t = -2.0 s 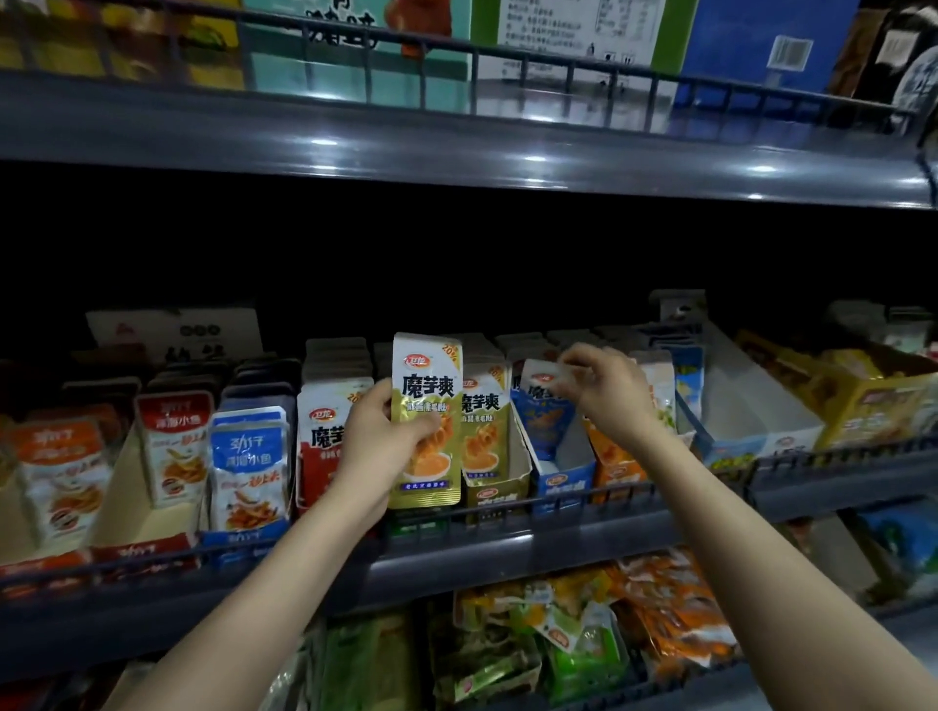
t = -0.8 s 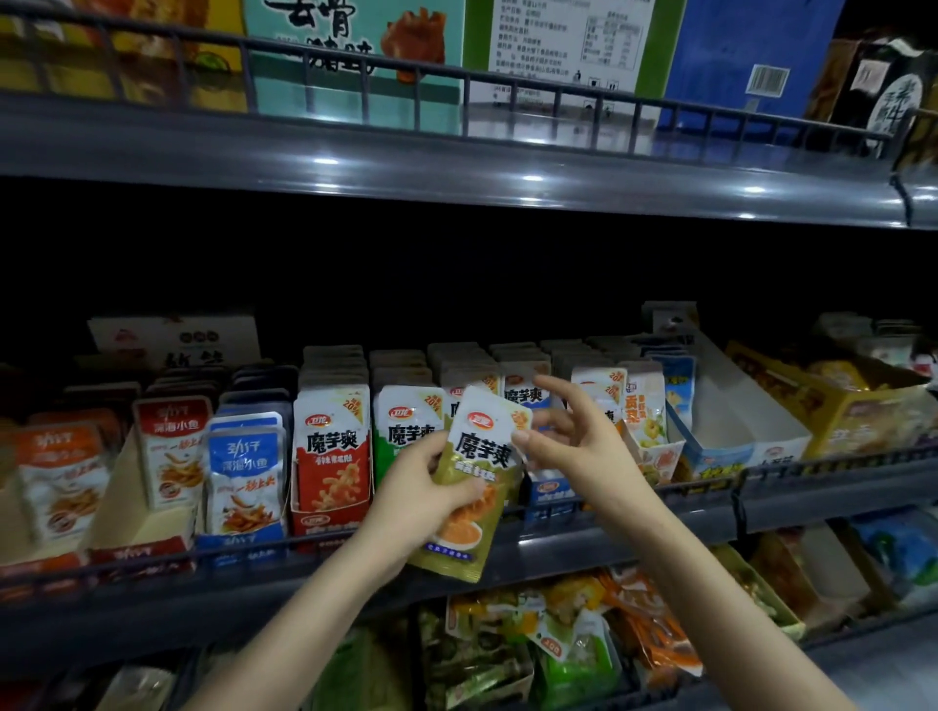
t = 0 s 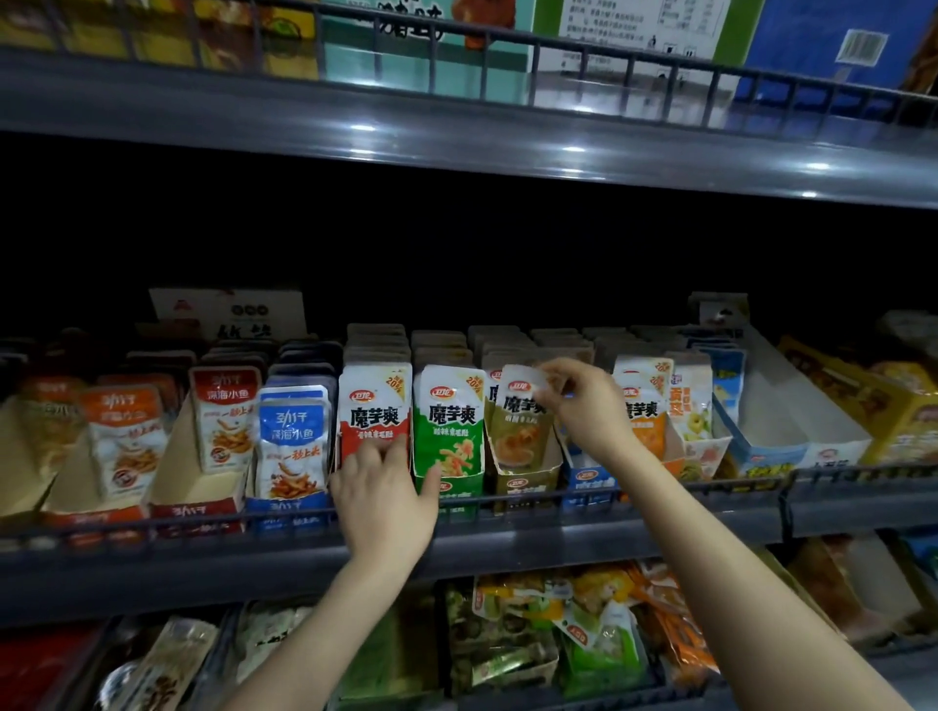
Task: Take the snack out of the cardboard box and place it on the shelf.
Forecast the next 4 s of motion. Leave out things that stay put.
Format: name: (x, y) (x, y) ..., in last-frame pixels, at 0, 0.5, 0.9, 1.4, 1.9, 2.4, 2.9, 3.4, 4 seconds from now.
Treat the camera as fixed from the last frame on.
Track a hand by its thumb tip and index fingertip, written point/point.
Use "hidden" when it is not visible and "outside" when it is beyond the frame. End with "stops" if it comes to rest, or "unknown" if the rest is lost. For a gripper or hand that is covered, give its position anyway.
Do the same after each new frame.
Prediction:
left hand: (437, 455)/(397, 423) (435, 461)/(404, 430) (361, 590)/(344, 551) outside outside outside outside outside outside
right hand: (536, 384)/(539, 360) (543, 396)/(553, 362) (534, 557)/(547, 519) outside outside outside outside outside outside

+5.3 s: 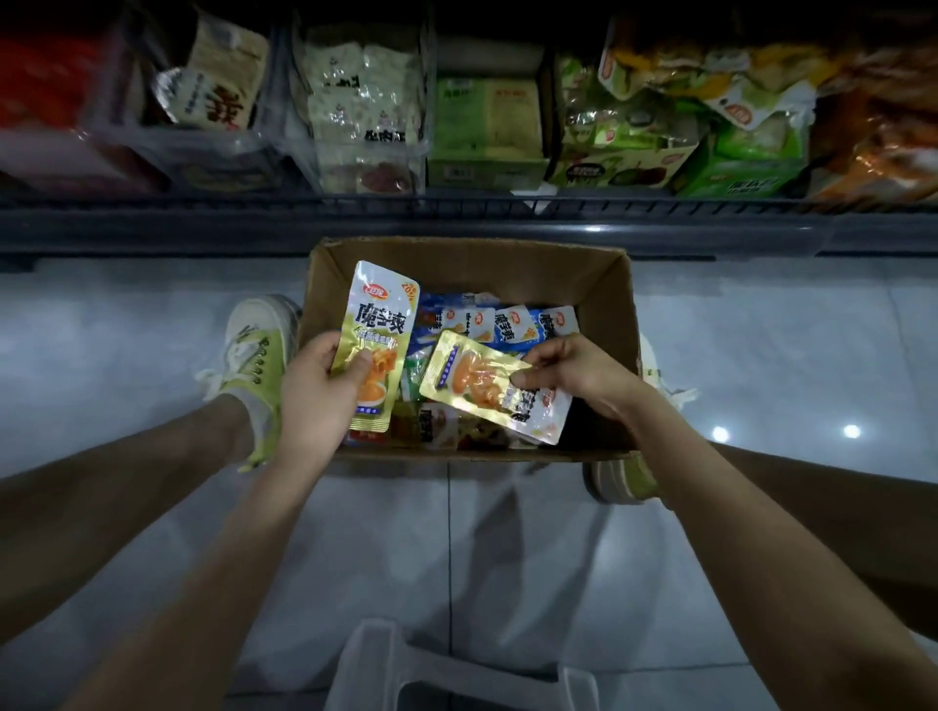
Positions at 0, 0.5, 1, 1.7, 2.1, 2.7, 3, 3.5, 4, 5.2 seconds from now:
gold konjac snack packet: (374, 346) (429, 305) outside hidden hidden hidden hidden hidden outside hidden
gold konjac snack packet: (495, 387) (489, 377) (662, 93) hidden hidden outside outside hidden hidden hidden
left hand: (367, 347)/(367, 338) (422, 321)/(427, 313) (538, 4)/(454, 6) unknown
right hand: (512, 386)/(517, 381) (511, 349)/(522, 318) (759, 87)/(736, 47) unknown

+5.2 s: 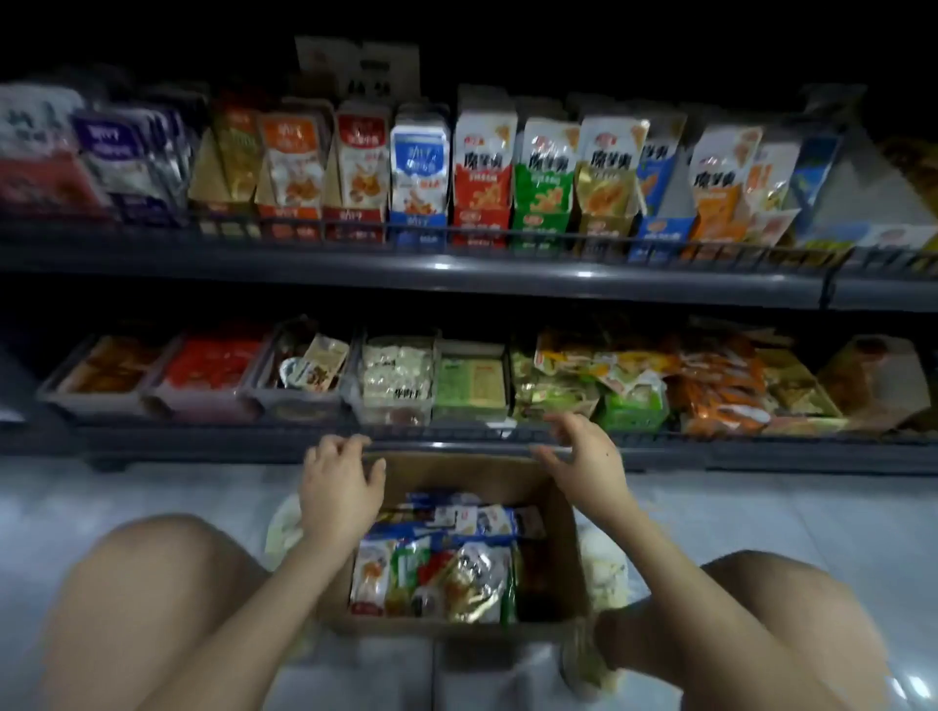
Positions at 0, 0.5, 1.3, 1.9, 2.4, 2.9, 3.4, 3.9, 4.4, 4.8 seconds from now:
gold konjac snack packet: (472, 582) (472, 582) (460, 577) (454, 538) (362, 522) (373, 526) (388, 526) (403, 534) (384, 519) (386, 516)
gold konjac snack packet: hidden (412, 605) (412, 605) (412, 605) (412, 605) (411, 596) (445, 574) (416, 563) (403, 536) (403, 534)
left hand: (378, 468)/(363, 454) (342, 569)/(321, 546) (362, 564)/(329, 529) (417, 527)/(395, 510) (365, 518)/(358, 515) (375, 525)/(370, 523) (390, 525)/(387, 510) (409, 539)/(409, 526) (391, 515)/(389, 513) (393, 513)/(392, 511)
right hand: (531, 443)/(540, 417) (485, 572)/(497, 552) (478, 573)/(494, 552) (477, 531)/(478, 520) (446, 578)/(443, 567) (437, 584)/(433, 581) (471, 546)/(467, 543) (457, 533)/(456, 530) (468, 544)/(486, 538) (458, 518)/(472, 520)

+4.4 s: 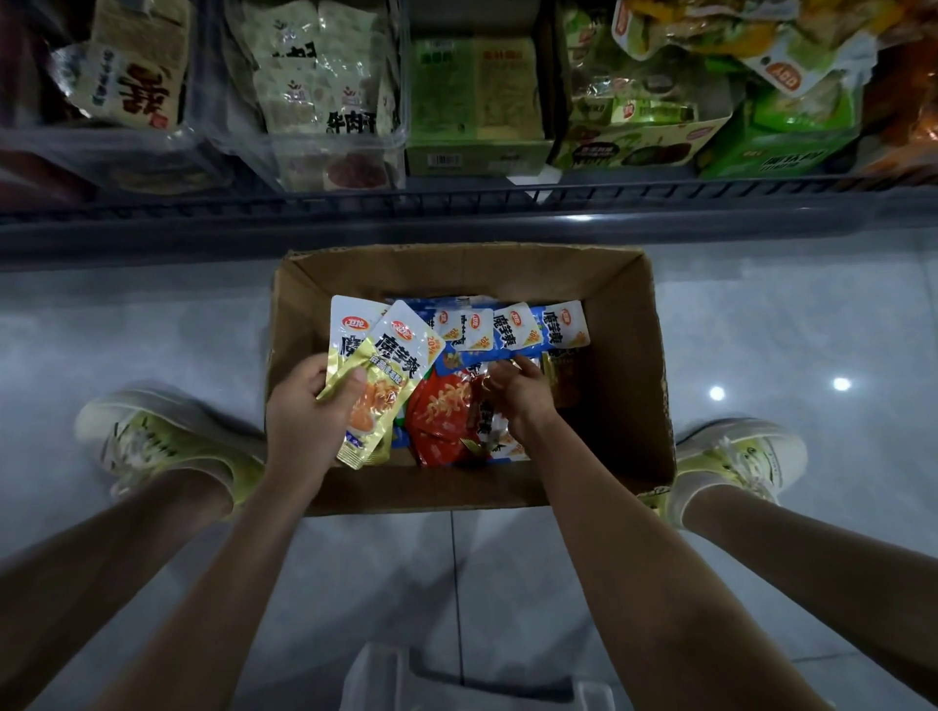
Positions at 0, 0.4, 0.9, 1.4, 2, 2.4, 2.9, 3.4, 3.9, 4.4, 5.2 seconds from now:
gold konjac snack packet: (352, 367) (353, 361) (362, 336) (306, 334) hidden hidden hidden hidden hidden hidden hidden
gold konjac snack packet: (387, 384) (386, 380) (399, 355) (380, 354) hidden hidden hidden hidden hidden hidden hidden
pair of blue konjac snack packets: (488, 333) (480, 331) (496, 349) (548, 363) (802, 405) hidden hidden hidden hidden hidden hidden
left hand: (360, 366)/(357, 360) (363, 360)/(361, 357) (375, 341)/(374, 338) (338, 341)/(328, 337) unknown
right hand: (484, 372)/(506, 356) (468, 336)/(487, 338) (510, 358)/(527, 341) (637, 333)/(627, 302) unknown

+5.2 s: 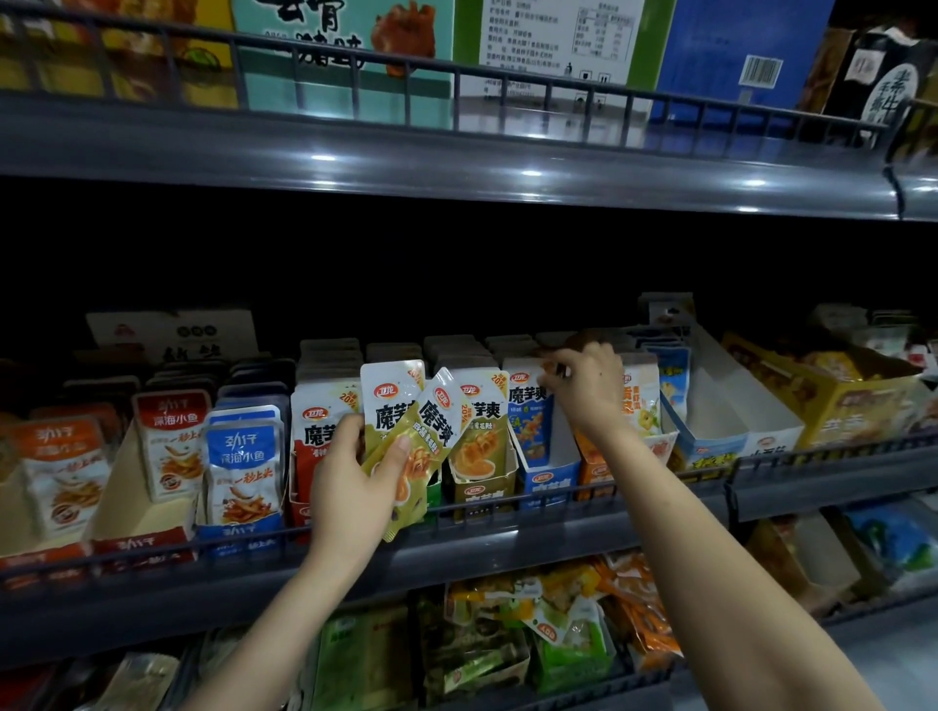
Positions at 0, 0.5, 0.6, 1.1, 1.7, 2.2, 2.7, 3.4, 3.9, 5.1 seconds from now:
gold konjac snack packet: (390, 422) (415, 436) (430, 450) (471, 464) (475, 420) hidden hidden hidden hidden hidden
gold konjac snack packet: (421, 450) (458, 462) (460, 469) (489, 474) (479, 428) stops
pair of blue konjac snack packets: (531, 410) (533, 390) stops
left hand: (406, 436)/(392, 421) (432, 445)/(421, 429) (443, 462)/(434, 438) (430, 500)/(427, 462) (320, 500)/(286, 490) (313, 501)/(280, 480) outside outside outside outside
right hand: (542, 371)/(551, 354) (489, 434)/(491, 412) (485, 447)/(486, 420) (519, 453)/(514, 417) (493, 414)/(491, 368) (508, 438)/(515, 389) outside outside outside outside

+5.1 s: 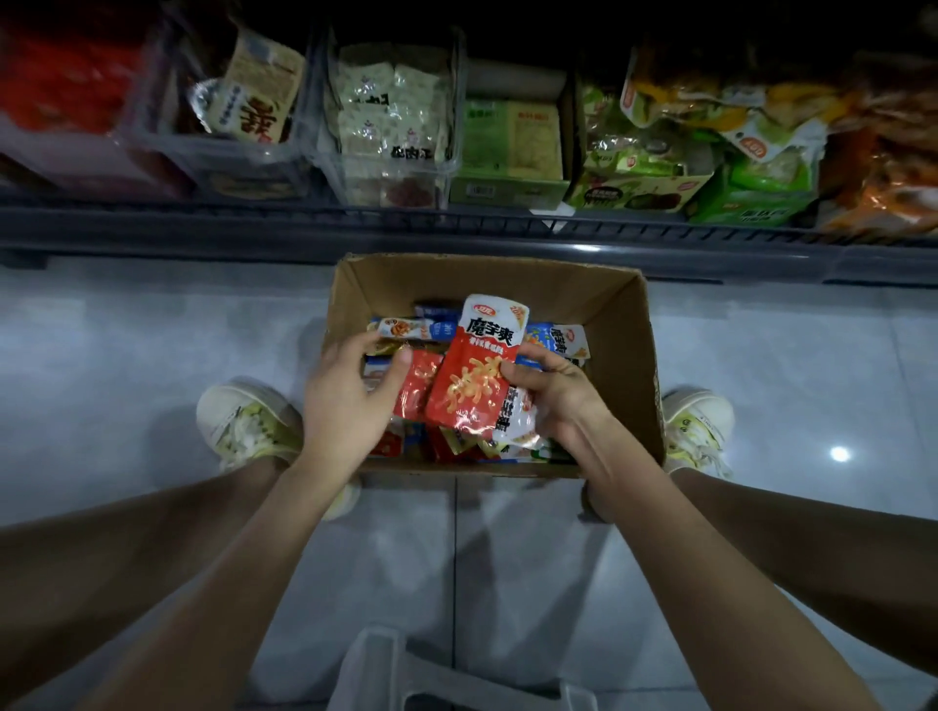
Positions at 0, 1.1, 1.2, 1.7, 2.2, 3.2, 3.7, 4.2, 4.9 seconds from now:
pair of red konjac snack packets: (472, 372) (329, 396) (293, 378) (314, 330) (283, 326) (210, 224) hidden hidden hidden
red and white fish snack packet: (383, 412) (383, 412) (383, 412) (383, 412) (381, 407) (431, 334) (426, 373) hidden outside
left hand: (409, 349)/(381, 334) (342, 421)/(324, 370) (312, 401)/(283, 352) (335, 341)/(299, 306) (307, 341)/(281, 309) (286, 254)/(209, 176) (221, 60)/outside unknown
right hand: (495, 371)/(501, 350) (493, 424)/(489, 407) (500, 420)/(498, 403) (459, 398)/(466, 384) (392, 386)/(394, 384) (472, 394)/(481, 293) (361, 182)/(371, 38) unknown

